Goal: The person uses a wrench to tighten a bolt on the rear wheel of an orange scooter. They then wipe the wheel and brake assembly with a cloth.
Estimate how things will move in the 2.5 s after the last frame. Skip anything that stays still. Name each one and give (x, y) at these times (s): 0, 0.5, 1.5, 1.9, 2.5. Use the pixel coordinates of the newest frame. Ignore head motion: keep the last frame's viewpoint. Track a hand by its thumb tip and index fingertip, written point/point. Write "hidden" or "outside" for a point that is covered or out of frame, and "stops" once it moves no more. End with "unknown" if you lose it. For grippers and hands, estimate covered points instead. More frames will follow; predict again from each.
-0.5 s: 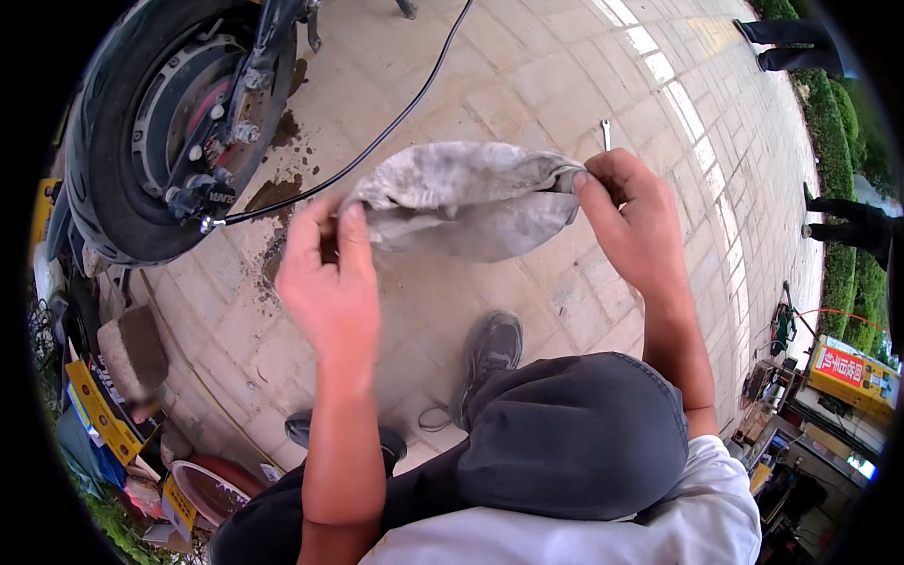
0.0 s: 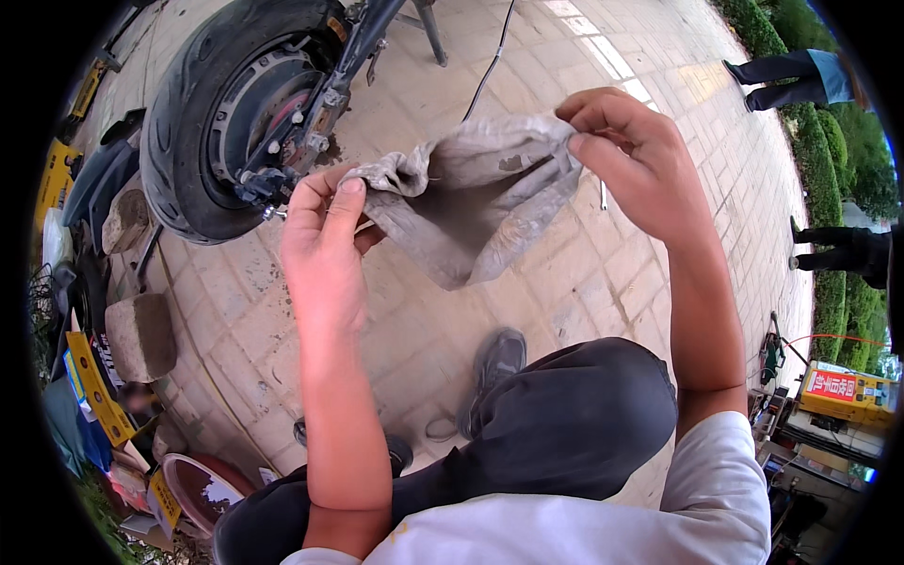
dirty grey-white cloth: (469, 198) (430, 197) (387, 220) (270, 225) (270, 253)
left hand: (342, 181)/(346, 175) (336, 213)/(312, 167) (326, 276)/(347, 252) (233, 229)/(249, 210) (238, 242)/(253, 223)
right hand: (593, 129)/(583, 126) (542, 162)/(530, 138) (374, 328)/(340, 286) (427, 331)/(409, 309) (423, 339)/(408, 322)

